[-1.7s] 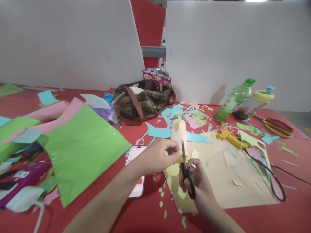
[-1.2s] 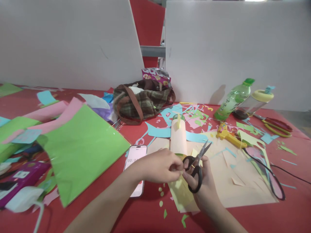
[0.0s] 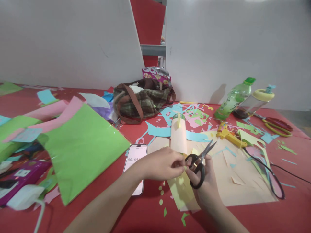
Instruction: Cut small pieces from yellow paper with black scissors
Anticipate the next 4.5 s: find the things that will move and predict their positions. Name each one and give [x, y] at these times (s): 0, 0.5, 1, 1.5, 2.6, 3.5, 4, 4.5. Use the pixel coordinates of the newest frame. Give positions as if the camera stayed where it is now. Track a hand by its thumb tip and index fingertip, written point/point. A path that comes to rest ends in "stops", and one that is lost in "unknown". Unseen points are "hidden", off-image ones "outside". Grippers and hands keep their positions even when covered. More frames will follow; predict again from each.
black-handled scissors: [199, 162] [191, 164] [187, 169] [189, 168] [192, 169] stops
small yellow paper piece: [186, 166] [184, 148] [184, 150] [186, 152] stops
left hand: [181, 168]/[180, 175] [181, 149]/[182, 158] [181, 148]/[181, 157] [183, 150]/[182, 159] [184, 151]/[183, 160] [183, 149]/[182, 159] [184, 149]/[184, 159] [184, 149]/[185, 158]
right hand: [186, 167]/[198, 161] [188, 172]/[193, 165] [191, 183]/[185, 163] [192, 179]/[185, 164] [197, 180]/[188, 164] [194, 172]/[187, 162] [190, 172]/[186, 161] [189, 172]/[187, 161]

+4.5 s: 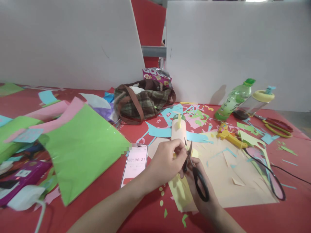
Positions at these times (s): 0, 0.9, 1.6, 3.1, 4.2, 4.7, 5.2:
right hand: [189, 173]/[187, 162] [189, 172]/[188, 162] [188, 171]/[188, 162] [189, 170]/[188, 163] [194, 173]/[189, 163] [198, 176]/[189, 165] [196, 178]/[188, 165]

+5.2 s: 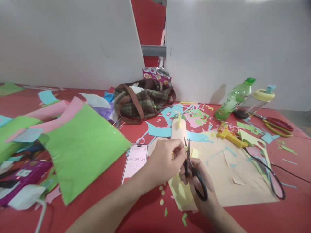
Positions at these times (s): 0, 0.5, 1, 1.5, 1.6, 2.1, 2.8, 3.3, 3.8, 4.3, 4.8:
black-handled scissors: [190, 168] [188, 168] [185, 170] [192, 167] [195, 167] [194, 167] [198, 165] [199, 164] [190, 170] [193, 170] [193, 170]
small yellow paper piece: [186, 150] [183, 149] [178, 150] [182, 157] [183, 170] [184, 173] [186, 169] [186, 168] [184, 144] [188, 150] [189, 151]
left hand: [182, 151]/[182, 160] [178, 151]/[176, 159] [173, 153]/[170, 159] [176, 161]/[172, 168] [178, 168]/[173, 175] [175, 176]/[172, 183] [181, 170]/[178, 178] [179, 172]/[179, 178] [182, 147]/[181, 155] [186, 152]/[185, 161] [187, 153]/[186, 163]
right hand: [196, 178]/[188, 164] [193, 178]/[186, 165] [190, 180]/[184, 168] [190, 182]/[189, 160] [188, 177]/[190, 159] [182, 174]/[189, 162] [186, 170]/[194, 159] [187, 169]/[194, 158] [194, 180]/[185, 161] [196, 177]/[187, 161] [197, 177]/[189, 160]

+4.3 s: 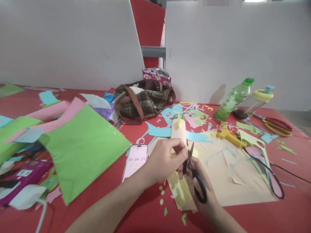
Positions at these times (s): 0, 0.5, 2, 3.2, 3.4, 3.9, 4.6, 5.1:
black-handled scissors: [192, 170] [192, 169] [195, 171] [186, 172] [185, 170] [195, 168] [200, 168] [201, 166]
small yellow paper piece: [188, 150] [189, 151] [190, 153] [180, 153] [180, 153] [182, 174] [184, 169] [187, 169]
left hand: [185, 152]/[184, 161] [186, 152]/[185, 162] [187, 155]/[189, 164] [176, 156]/[176, 162] [175, 154]/[174, 162] [175, 176]/[175, 185] [176, 172]/[179, 178] [181, 171]/[183, 177]
right hand: [195, 177]/[186, 160] [196, 176]/[188, 160] [199, 179]/[189, 162] [188, 181]/[182, 167] [185, 176]/[183, 166] [183, 174]/[190, 161] [186, 171]/[194, 161] [187, 169]/[196, 160]

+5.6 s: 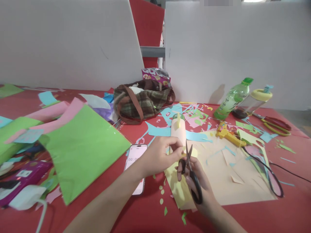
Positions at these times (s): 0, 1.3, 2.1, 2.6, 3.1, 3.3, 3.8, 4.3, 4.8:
black-handled scissors: [190, 170] [190, 170] [187, 171] [183, 174] [186, 169] [193, 170] [195, 168] [200, 166] [188, 174]
small yellow paper piece: [185, 150] [188, 152] [183, 154] [176, 155] [177, 158] [179, 168] [181, 170] [187, 166] [185, 156]
left hand: [181, 150]/[182, 158] [185, 154]/[186, 162] [179, 156]/[178, 163] [171, 157]/[168, 164] [173, 159]/[170, 166] [174, 168]/[172, 174] [176, 174]/[175, 180] [183, 167]/[183, 174] [181, 159]/[180, 165]
right hand: [187, 176]/[185, 162] [188, 175]/[186, 164] [185, 180]/[183, 166] [180, 181]/[180, 170] [184, 177]/[184, 165] [183, 174]/[189, 162] [182, 172]/[190, 161] [187, 167]/[193, 159] [181, 180]/[184, 168]

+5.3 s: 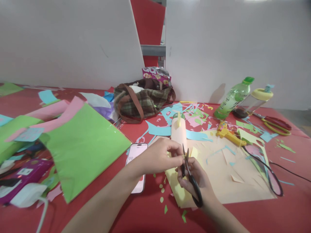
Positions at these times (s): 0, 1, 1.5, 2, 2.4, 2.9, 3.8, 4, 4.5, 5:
black-handled scissors: [188, 173] [187, 174] [186, 174] [184, 173] [196, 166] [194, 169] [201, 164] [202, 164] [197, 166] [203, 164]
small yellow paper piece: [185, 157] [183, 157] [182, 157] [180, 157] [181, 167] [180, 174] [187, 164] [189, 163] [185, 169] [188, 165]
left hand: [181, 159]/[181, 165] [181, 161]/[180, 166] [180, 161]/[178, 166] [177, 161]/[174, 166] [175, 170]/[174, 173] [174, 178]/[175, 182] [183, 167]/[182, 173] [185, 166]/[181, 173] [180, 171]/[179, 177] [184, 168]/[181, 174]
right hand: [181, 180]/[184, 168] [180, 181]/[183, 168] [178, 181]/[183, 169] [175, 179]/[182, 168] [185, 170]/[192, 160] [181, 172]/[190, 162] [188, 165]/[197, 158] [189, 165]/[198, 158] [185, 169]/[194, 159] [190, 164]/[199, 158]

